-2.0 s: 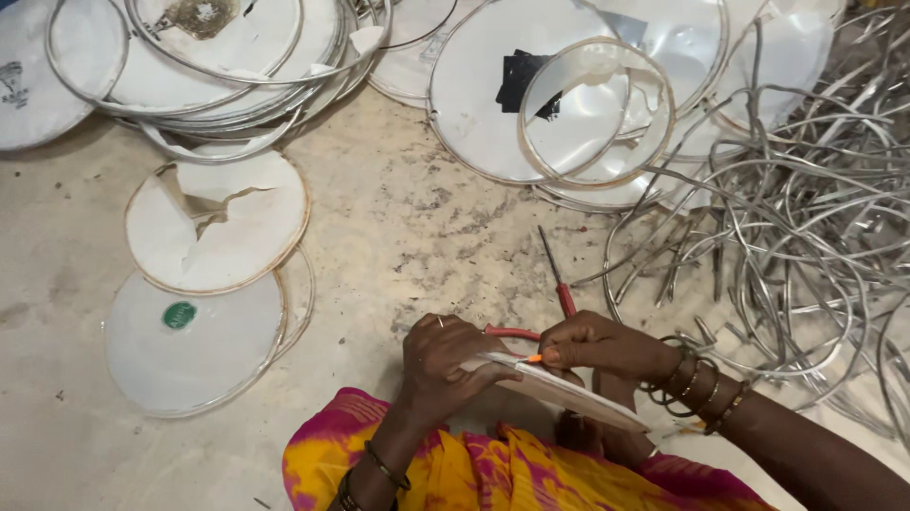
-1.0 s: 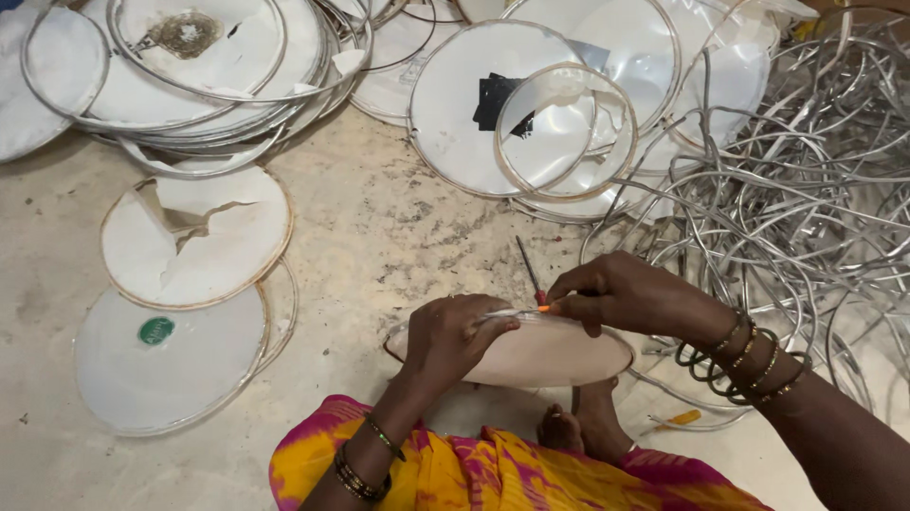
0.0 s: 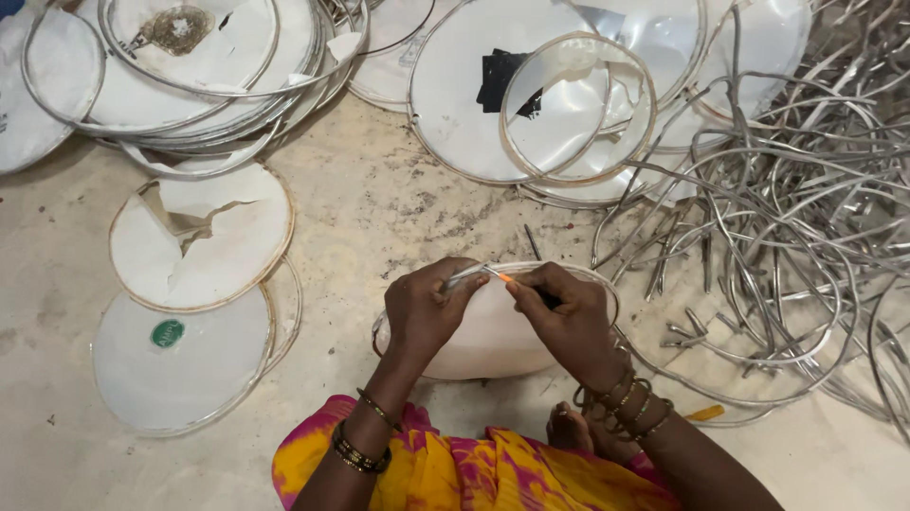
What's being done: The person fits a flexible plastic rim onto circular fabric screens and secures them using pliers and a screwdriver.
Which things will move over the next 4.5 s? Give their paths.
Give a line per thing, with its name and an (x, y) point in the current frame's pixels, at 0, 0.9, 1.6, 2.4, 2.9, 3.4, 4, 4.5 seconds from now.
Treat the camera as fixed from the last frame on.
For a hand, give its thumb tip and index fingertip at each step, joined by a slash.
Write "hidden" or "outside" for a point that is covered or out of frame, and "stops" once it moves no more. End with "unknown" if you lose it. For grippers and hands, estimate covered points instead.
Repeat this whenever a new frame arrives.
round pinkish-white screen: (491, 324) (524, 342) (529, 278) (523, 357) stops
green and orange screwdriver: (522, 290) (577, 335) (658, 243) (692, 306) (672, 316) (665, 317) stops
left hand: (484, 278)/(475, 264) (498, 264)/(495, 240) (493, 276)/(517, 235) (574, 299)/(565, 286) (568, 293)/(570, 282) (567, 295)/(574, 282) stops
right hand: (514, 287)/(519, 285) (570, 348)/(570, 337) (670, 250)/(641, 237) (699, 291)/(704, 268) (679, 308)/(683, 284) (680, 314)/(672, 294) (680, 315)/(672, 300) (680, 319)/(670, 305)

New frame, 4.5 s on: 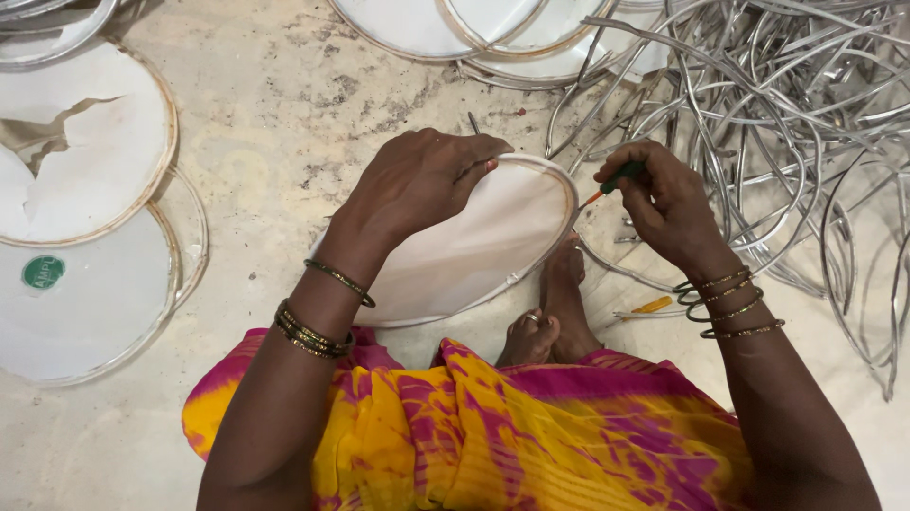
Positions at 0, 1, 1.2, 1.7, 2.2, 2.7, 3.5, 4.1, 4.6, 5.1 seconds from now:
round pinkish-white screen: (448, 241) (430, 295) (423, 299) (393, 310) (389, 335) (378, 325) (384, 317) (388, 322) stops
green and orange screwdriver: (606, 187) (574, 228) (568, 236) (537, 251) (536, 257) (513, 263) (545, 289) (560, 259) (548, 264) (545, 261)
left hand: (491, 166)/(500, 152) (455, 233)/(442, 221) (493, 242)/(457, 226) (435, 251)/(391, 264) (432, 285)/(389, 289) (422, 254)/(375, 269) (409, 254)/(371, 264) (411, 256)/(365, 273) (414, 260)/(371, 274) (419, 266)/(372, 279)
right hand: (622, 183)/(612, 167) (574, 215)/(564, 187) (563, 231)/(553, 206) (522, 247)/(521, 213) (513, 241)/(509, 214) (502, 282)/(498, 256) (548, 295)/(539, 285) (552, 261)/(551, 235) (543, 265)/(538, 231) (531, 267)/(534, 229)

